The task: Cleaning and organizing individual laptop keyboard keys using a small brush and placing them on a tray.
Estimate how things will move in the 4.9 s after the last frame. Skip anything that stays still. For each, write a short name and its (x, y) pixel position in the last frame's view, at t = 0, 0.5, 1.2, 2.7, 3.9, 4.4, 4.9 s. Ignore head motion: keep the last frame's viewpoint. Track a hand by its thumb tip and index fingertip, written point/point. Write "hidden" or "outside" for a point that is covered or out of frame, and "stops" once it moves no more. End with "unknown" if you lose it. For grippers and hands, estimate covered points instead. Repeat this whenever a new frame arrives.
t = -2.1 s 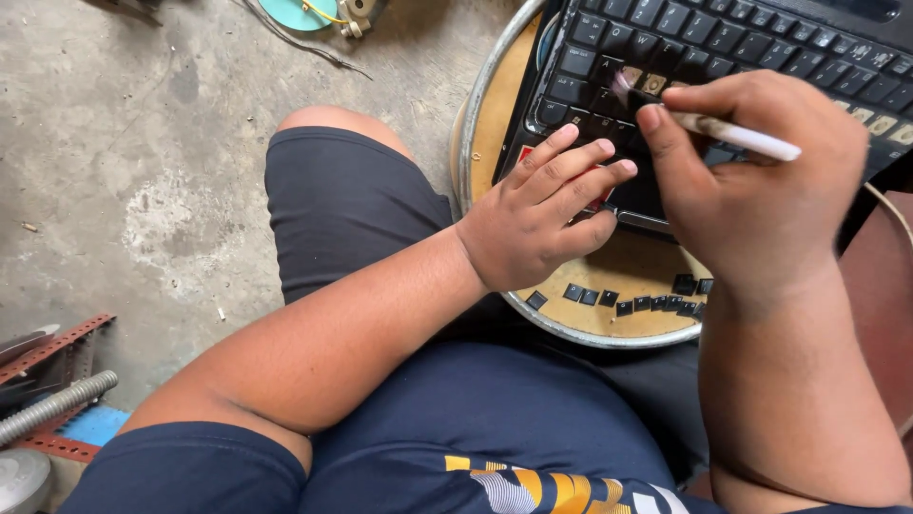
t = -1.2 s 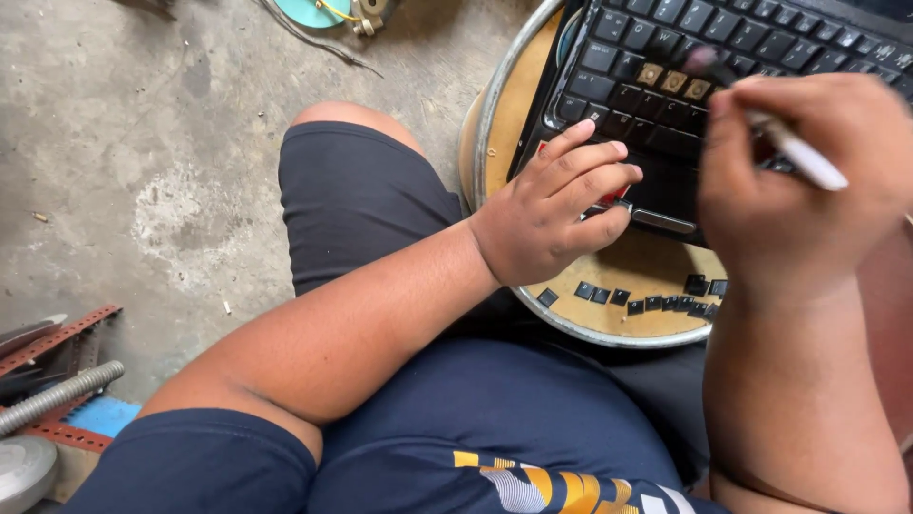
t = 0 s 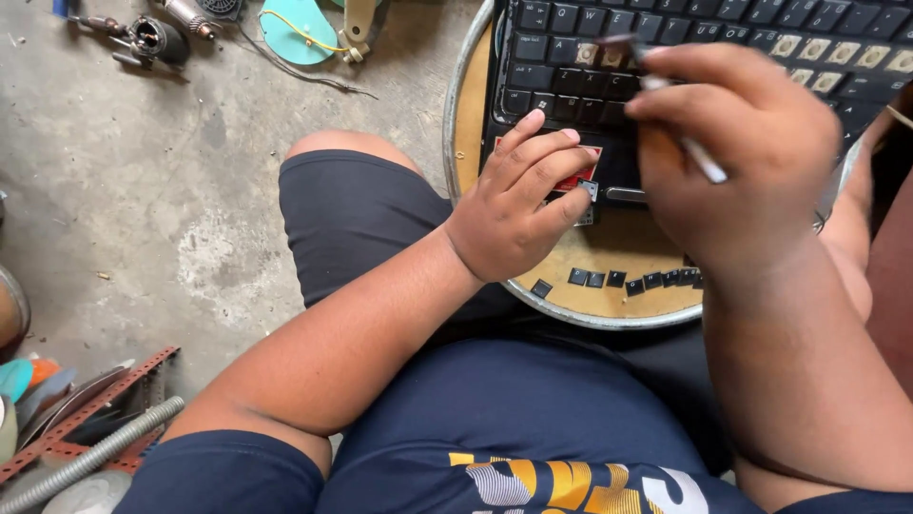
small white-handled brush: (668, 111) (695, 153) (694, 107) (822, 370) (657, 266) (683, 60) (666, 31)
black keycap: hidden hidden hidden (662, 281) (640, 285) hidden hidden
left hand: (573, 184)/(583, 196) (568, 189)/(582, 197) (565, 186)/(582, 195) (629, 279)/(629, 249) (627, 278)/(631, 269) (555, 52)/outside (554, 54)/outside
right hand: (661, 104)/(635, 106) (685, 150)/(658, 162) (695, 105)/(667, 100) (792, 337)/(807, 344) (636, 278)/(624, 265) (608, 86)/(608, 99) (605, 51)/(594, 77)

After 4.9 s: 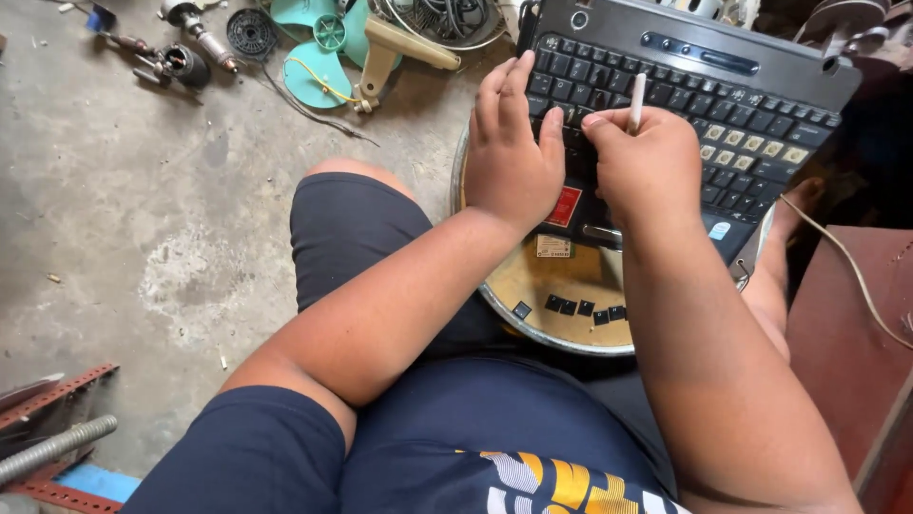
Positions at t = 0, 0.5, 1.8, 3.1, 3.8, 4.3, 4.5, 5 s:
small white-handled brush: (636, 109) (617, 107) (618, 106) (683, 264) (685, 438) outside outside (681, 339)
left hand: (553, 116)/(528, 59) (554, 116)/(530, 60) (568, 118)/(529, 51) (572, 135)/(578, 123) (600, 191)/(600, 169) (578, 294)/(586, 278) (551, 300)/(561, 285) (529, 303)/(536, 287)
right hand: (592, 117)/(583, 134) (596, 117)/(594, 151) (589, 117)/(597, 139) (651, 249)/(653, 261) unknown

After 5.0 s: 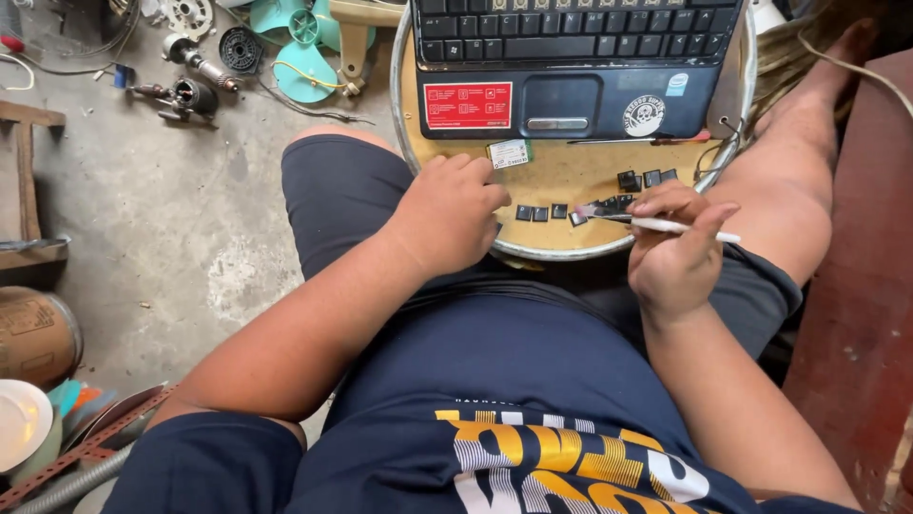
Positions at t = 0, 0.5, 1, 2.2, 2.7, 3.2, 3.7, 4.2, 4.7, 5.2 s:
small white-handled brush: (653, 224) (635, 218) (637, 278) (567, 331) (570, 329) (576, 321) (585, 326) (581, 329) (578, 333) (583, 304)
black keycap: (524, 213) (520, 214) (546, 203) (511, 232) (512, 231) (518, 233) (529, 241) (533, 236) (530, 240) (536, 234)
left hand: (492, 224)/(495, 206) (508, 219)/(505, 210) (545, 213)/(544, 191) (505, 239)/(509, 223) (504, 236)/(517, 219) (513, 241)/(523, 216) (519, 250)/(526, 237) (520, 244)/(532, 236) (519, 244)/(531, 236) (517, 241)/(526, 231)
right hand: (731, 205)/(649, 215) (671, 209)/(621, 210) (622, 275)/(628, 263) (558, 337)/(548, 316) (562, 338)/(550, 318) (566, 329)/(558, 315) (577, 333)/(566, 319) (573, 331)/(565, 317) (569, 330)/(557, 316) (574, 310)/(568, 256)

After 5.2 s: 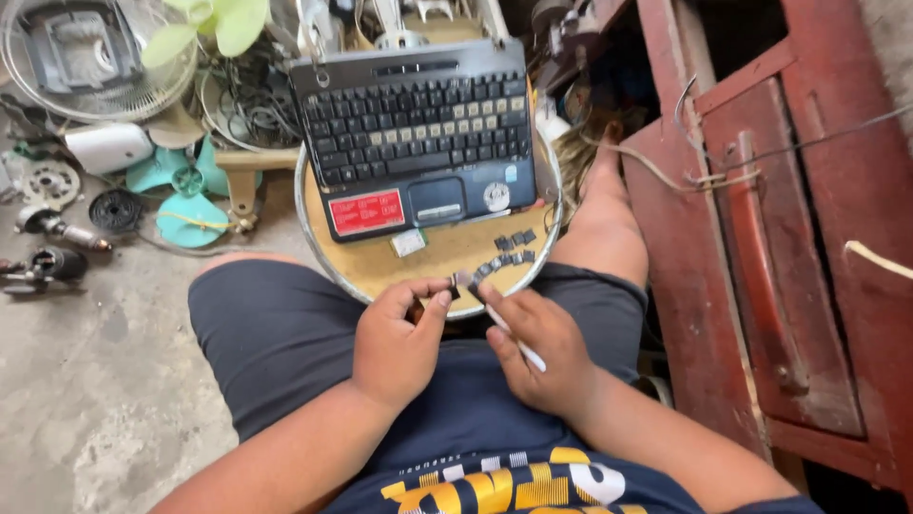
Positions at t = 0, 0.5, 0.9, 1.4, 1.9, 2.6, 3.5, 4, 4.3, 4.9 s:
small white-handled brush: (501, 321) (490, 319) (486, 322) (487, 330) (486, 324) (487, 336) (500, 325) (498, 322) (508, 322) (513, 332)
right hand: (496, 329)/(480, 288) (481, 327)/(464, 294) (480, 332)/(460, 305) (484, 344)/(469, 329) (479, 340)/(465, 327) (478, 345)/(461, 328) (495, 338)/(475, 326) (497, 335)/(476, 325) (507, 334)/(484, 324) (513, 342)/(486, 331)

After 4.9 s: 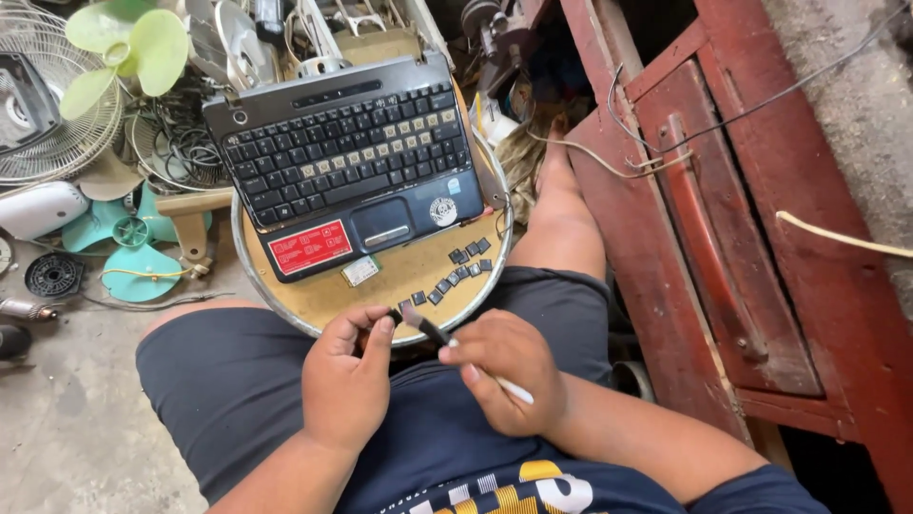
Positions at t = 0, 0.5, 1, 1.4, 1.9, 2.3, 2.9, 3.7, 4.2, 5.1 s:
small white-handled brush: (465, 354) (464, 361) (465, 352) (457, 355) (479, 363) (462, 343) (469, 351) (482, 326) (491, 290) (486, 307)
black keycap: (395, 316) (399, 315) (407, 313) (404, 318) (410, 317) (398, 315) (405, 315) (415, 322) (422, 327) (421, 328)
left hand: (384, 324)/(389, 316) (389, 324)/(394, 315) (394, 324)/(402, 308) (397, 325)/(407, 318) (399, 323)/(408, 316) (392, 323)/(397, 316) (396, 320)/(403, 312) (404, 324)/(407, 313) (411, 327)/(413, 318) (411, 331)/(412, 322)
right hand: (465, 366)/(439, 357) (467, 369)/(438, 361) (465, 362)/(441, 355) (461, 361)/(435, 354) (477, 362)/(460, 348) (463, 354)/(448, 341) (464, 354)/(453, 345) (465, 333)/(456, 323) (483, 283)/(472, 292) (475, 310)/(469, 311)

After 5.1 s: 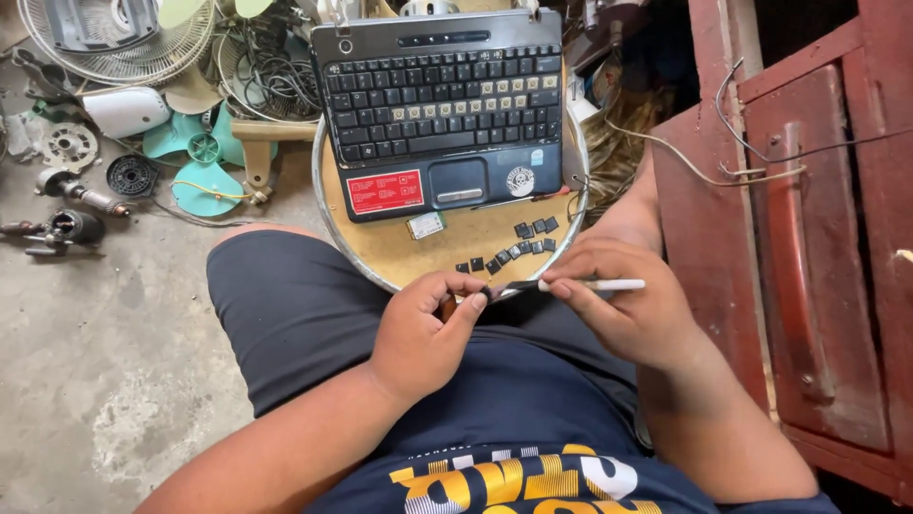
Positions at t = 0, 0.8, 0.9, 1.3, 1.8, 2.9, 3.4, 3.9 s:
small white-handled brush: (568, 286) (592, 270) (593, 284) (584, 277) (596, 294) (575, 303) (584, 321) (565, 319)
black keycap: (485, 294) (498, 303) (494, 307) (498, 301) (494, 304) (481, 272) (480, 282) (483, 295)
left hand: (475, 295)/(477, 286) (476, 306)/(494, 309) (483, 306)/(493, 318) (486, 307)/(490, 321) (494, 309)/(489, 316) (472, 279)/(471, 263) (459, 281)/(482, 271) (468, 292)/(484, 287)
right hand: (557, 287)/(548, 286) (587, 256)/(572, 272) (580, 265)/(575, 290) (581, 267)/(568, 274) (582, 287)/(571, 296) (570, 302)/(562, 290) (572, 316)/(560, 308) (552, 315)/(548, 305)

